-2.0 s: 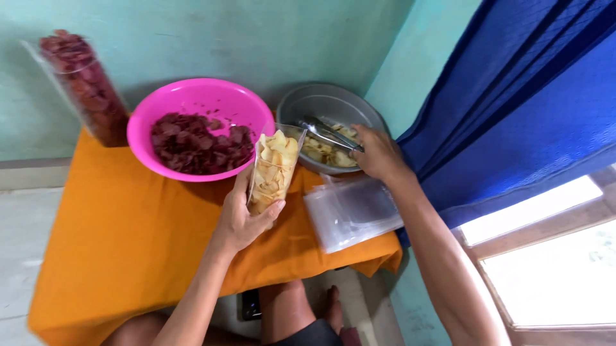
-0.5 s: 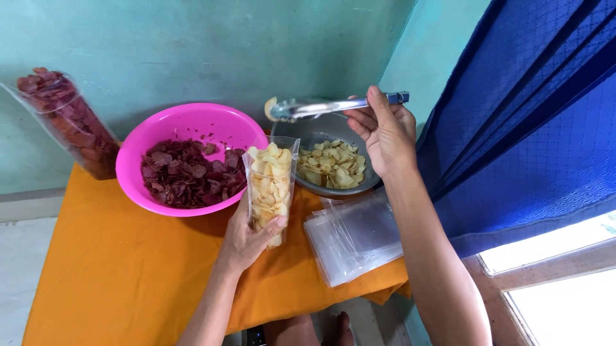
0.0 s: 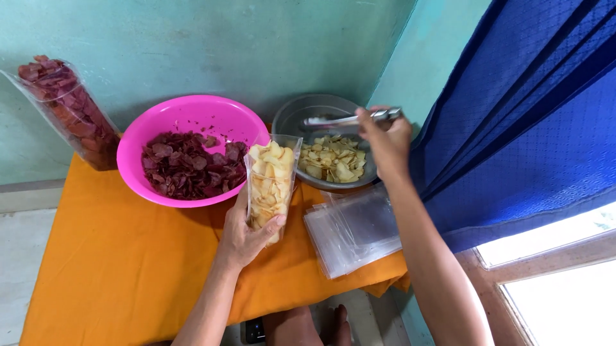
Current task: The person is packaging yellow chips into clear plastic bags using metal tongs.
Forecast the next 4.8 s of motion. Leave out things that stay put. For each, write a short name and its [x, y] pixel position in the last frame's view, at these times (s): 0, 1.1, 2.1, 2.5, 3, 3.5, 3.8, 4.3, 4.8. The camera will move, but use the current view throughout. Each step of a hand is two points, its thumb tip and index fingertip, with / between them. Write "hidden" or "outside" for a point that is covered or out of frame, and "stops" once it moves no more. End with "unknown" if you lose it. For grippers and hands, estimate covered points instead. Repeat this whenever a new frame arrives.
clear plastic bag of yellow chips: [270, 186] [255, 194] [257, 191] [264, 186] [272, 185] [270, 181] [271, 182] [268, 186] [268, 186]
metal tongs: [350, 119] hidden [312, 154] [332, 142] [355, 109] [355, 108] [343, 104] [366, 121] [348, 122]
left hand: [291, 218]/[267, 173] [261, 223]/[241, 183] [287, 204]/[248, 142] [291, 199]/[263, 151] [266, 202]/[266, 166] [260, 192]/[262, 161] [261, 191]/[258, 156] [258, 200]/[264, 167] [259, 200]/[265, 170]
right hand: [356, 108]/[370, 109] [294, 143]/[293, 124] [338, 160]/[332, 143] [349, 157]/[350, 142] [353, 105]/[363, 104] [379, 97]/[381, 100] [374, 86]/[370, 94] [375, 113]/[380, 116] [347, 118]/[354, 118]

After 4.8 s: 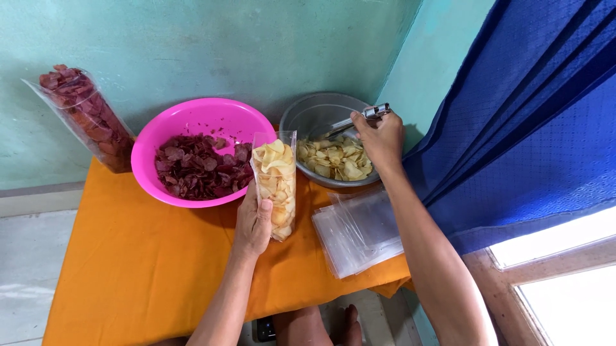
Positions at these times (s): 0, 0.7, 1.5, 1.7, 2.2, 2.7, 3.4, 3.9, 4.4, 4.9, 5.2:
metal tongs: [355, 121] [345, 125] [342, 126] [342, 128] [358, 99] [359, 118] [345, 128] [355, 101] [347, 137] [358, 118] [346, 124]
right hand: [354, 117]/[361, 117] [345, 123]/[356, 117] [346, 115]/[352, 119] [351, 116]/[356, 121] [386, 80]/[386, 90] [369, 107]/[377, 108] [351, 117]/[356, 121] [385, 84]/[382, 94] [351, 127]/[360, 120] [366, 110]/[374, 110] [350, 115]/[359, 116]

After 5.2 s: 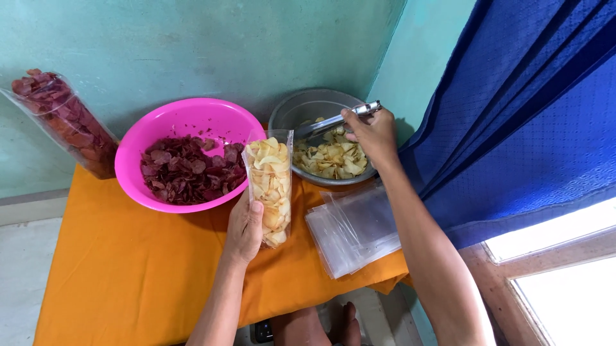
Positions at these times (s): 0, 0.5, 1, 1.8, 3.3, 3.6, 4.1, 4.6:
clear plastic bag of yellow chips: [270, 187] [270, 188] [271, 188] [276, 197] [233, 232] [236, 229] [210, 217] [243, 211]
metal tongs: [337, 120] [333, 124] [359, 99] [342, 139] [329, 157] stops
left hand: [259, 200]/[271, 174] [258, 199]/[271, 173] [257, 201]/[269, 175] [274, 222]/[268, 199] [233, 259]/[224, 219] [245, 278]/[190, 167] [219, 247]/[152, 174] [257, 233]/[206, 186]
right hand: [341, 111]/[350, 111] [339, 112]/[347, 114] [390, 85]/[389, 95] [345, 144]/[358, 130] [223, 264]/[246, 214] [225, 266]/[238, 242] [224, 274]/[245, 219] [242, 254]/[260, 210]

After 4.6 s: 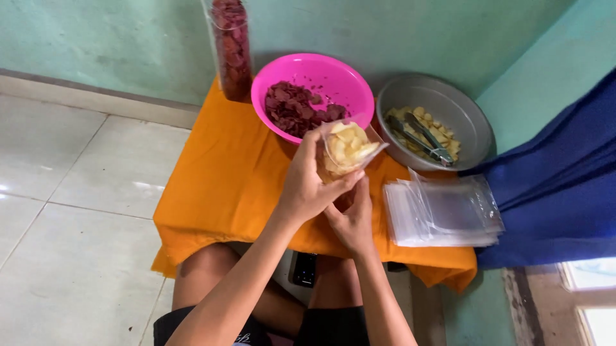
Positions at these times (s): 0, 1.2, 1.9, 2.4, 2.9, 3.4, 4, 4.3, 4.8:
clear plastic bag of yellow chips: [346, 157] [375, 145] [373, 148] [377, 139] [379, 140] [375, 142] [380, 144] [380, 141] [377, 138]
left hand: [363, 174]/[334, 123] [384, 176]/[368, 119] [388, 180]/[365, 115] [387, 170]/[371, 109] [381, 167]/[366, 107] [378, 171]/[365, 127] [383, 176]/[362, 130] [391, 165]/[374, 115] [389, 165]/[377, 113]
right hand: [324, 196]/[351, 165] [349, 177]/[395, 150] [343, 180]/[390, 152] [342, 176]/[393, 150] [356, 183]/[393, 150] [348, 180]/[393, 155] [347, 181]/[394, 159] [347, 180]/[395, 155] [370, 182]/[399, 157]

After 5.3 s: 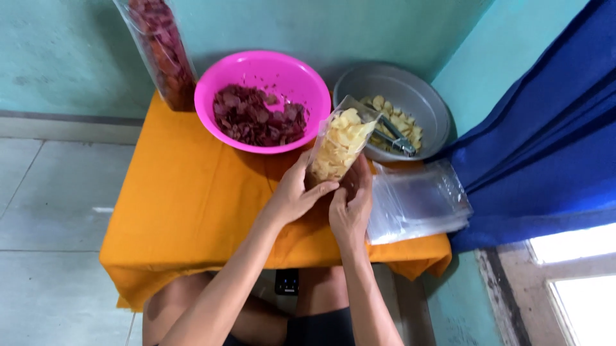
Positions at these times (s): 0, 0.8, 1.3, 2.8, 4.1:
clear plastic bag of yellow chips: [341, 144] [341, 139] [333, 144] [346, 134] [347, 120]
left hand: [340, 183]/[327, 144] [343, 173]/[326, 128] [346, 153]/[342, 98] [367, 148]/[346, 104] [365, 133]/[338, 74]
right hand: [343, 188]/[363, 152] [349, 188]/[353, 156] [345, 186]/[352, 154] [342, 182]/[365, 153] [319, 153]/[373, 125]

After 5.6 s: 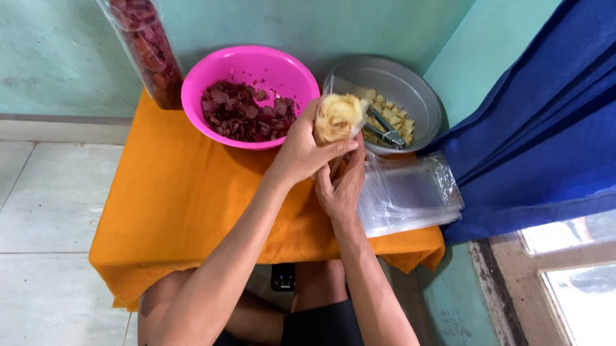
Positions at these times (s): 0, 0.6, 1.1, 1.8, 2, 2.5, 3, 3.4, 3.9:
metal tongs: [382, 129] [385, 111] [387, 100] [403, 94] [418, 94] [436, 69] [415, 92] [418, 88] [434, 63]
left hand: [357, 147]/[340, 96] [353, 166]/[331, 110] [346, 167]/[323, 123] [347, 159]/[321, 118] [346, 156]/[321, 114] [350, 160]/[323, 114] [348, 159]/[319, 119] [350, 159]/[321, 118] [345, 160]/[321, 117]
right hand: [323, 158]/[359, 125] [394, 136]/[412, 97] [386, 107]/[400, 97] [407, 89]/[416, 94] [427, 86]/[431, 90] [472, 60]/[463, 74] [419, 87]/[429, 92] [427, 81]/[432, 87] [468, 56]/[459, 63]

